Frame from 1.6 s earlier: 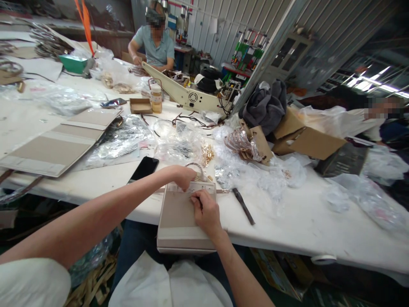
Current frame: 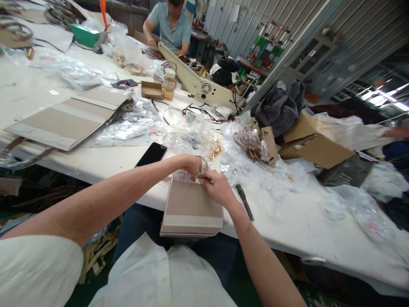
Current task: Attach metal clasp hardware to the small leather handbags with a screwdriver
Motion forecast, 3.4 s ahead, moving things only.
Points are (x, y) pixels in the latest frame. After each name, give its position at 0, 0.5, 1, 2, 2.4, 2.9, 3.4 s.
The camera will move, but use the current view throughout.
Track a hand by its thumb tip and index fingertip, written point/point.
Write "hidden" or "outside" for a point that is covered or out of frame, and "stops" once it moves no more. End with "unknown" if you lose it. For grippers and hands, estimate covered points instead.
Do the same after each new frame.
black flat screwdriver tool: (245, 202) (245, 202) (245, 202) (245, 202) (245, 202) (246, 196) (258, 194)
right hand: (204, 181)/(197, 179) (203, 180)/(197, 180) (202, 180)/(195, 179) (204, 190)/(195, 181) (204, 190)/(194, 181) (238, 188)/(241, 189) (254, 180)/(252, 180)

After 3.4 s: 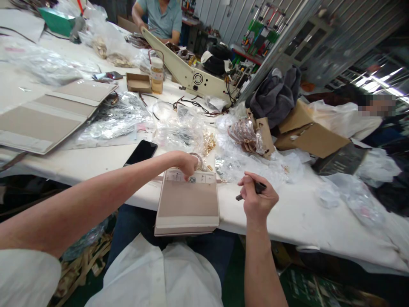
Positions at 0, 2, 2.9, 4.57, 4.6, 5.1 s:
black flat screwdriver tool: (251, 191) (207, 181) (204, 181) stops
right hand: (246, 176)/(245, 176) (212, 165)/(210, 184) (209, 166)/(209, 185) (204, 166)/(207, 185) (204, 166)/(207, 185) (210, 165)/(211, 185)

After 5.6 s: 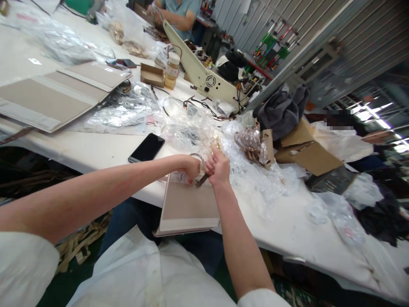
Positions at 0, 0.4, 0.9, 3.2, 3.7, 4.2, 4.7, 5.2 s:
black flat screwdriver tool: (208, 173) (210, 181) (221, 181) (243, 183) (253, 184) (267, 186) (210, 176) (201, 165)
right hand: (213, 142)/(217, 160) (221, 164)/(218, 185) (232, 153)/(229, 173) (224, 148)/(215, 164) unknown

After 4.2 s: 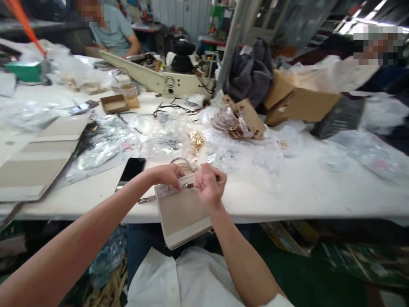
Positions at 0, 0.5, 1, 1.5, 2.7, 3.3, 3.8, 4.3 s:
small beige leather handbag: (184, 209) (177, 212) (180, 212) (177, 212) (188, 214) (188, 208) (193, 207) (187, 210)
black flat screwdriver tool: (204, 181) (181, 189) (172, 178) (175, 190) (234, 186) (237, 193) stops
small metal clasp plate: (189, 185) hidden hidden hidden hidden (184, 187) (184, 190) (183, 191)
left hand: (177, 192)/(179, 189) (173, 192)/(175, 188) (175, 193)/(178, 188) (172, 193)/(177, 188) (185, 189)/(185, 187) (179, 186)/(179, 178) (170, 195)/(162, 177) (169, 195)/(163, 185)
right hand: (205, 164)/(205, 185) (176, 176)/(186, 196) (169, 153)/(183, 173) (165, 174)/(179, 192) (218, 181)/(225, 180) (279, 161)/(277, 161) (203, 153)/(199, 155) (172, 151)/(174, 153)

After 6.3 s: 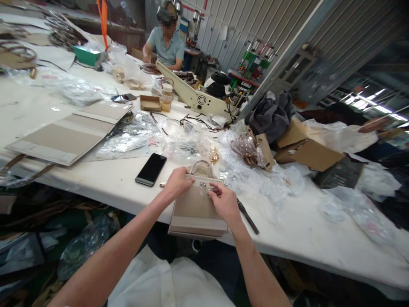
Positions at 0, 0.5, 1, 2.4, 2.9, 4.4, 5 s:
left hand: (193, 179)/(190, 177) (185, 185)/(187, 179) (184, 183)/(187, 179) (186, 182)/(186, 179) (185, 182)/(186, 179) (188, 180)/(187, 177) (198, 175)/(204, 169)
right hand: (210, 192)/(208, 185) (211, 191)/(209, 188) (187, 187)/(184, 181) (189, 182)/(185, 177) (187, 181)/(183, 180) (213, 198)/(209, 197) (223, 193)/(221, 188)

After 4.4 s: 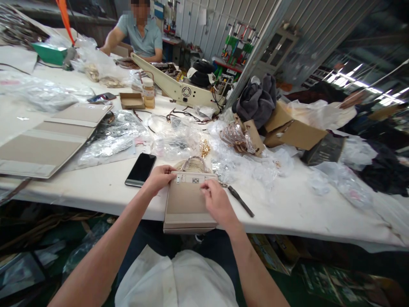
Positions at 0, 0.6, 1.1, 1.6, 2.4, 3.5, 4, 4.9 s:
black flat screwdriver tool: (241, 201) (241, 201) (241, 201) (241, 201) (241, 201) (241, 201) (241, 201) (253, 202)
left hand: (179, 176)/(178, 173) (187, 169)/(193, 163) (209, 179)/(214, 174) (209, 180)/(212, 174) stops
right hand: (205, 190)/(201, 189) (215, 184)/(212, 179) (216, 182)/(213, 181) (216, 181)/(213, 181) (217, 179)/(214, 177) (216, 184)/(213, 179) (216, 184)/(211, 178) (251, 188)/(254, 187)

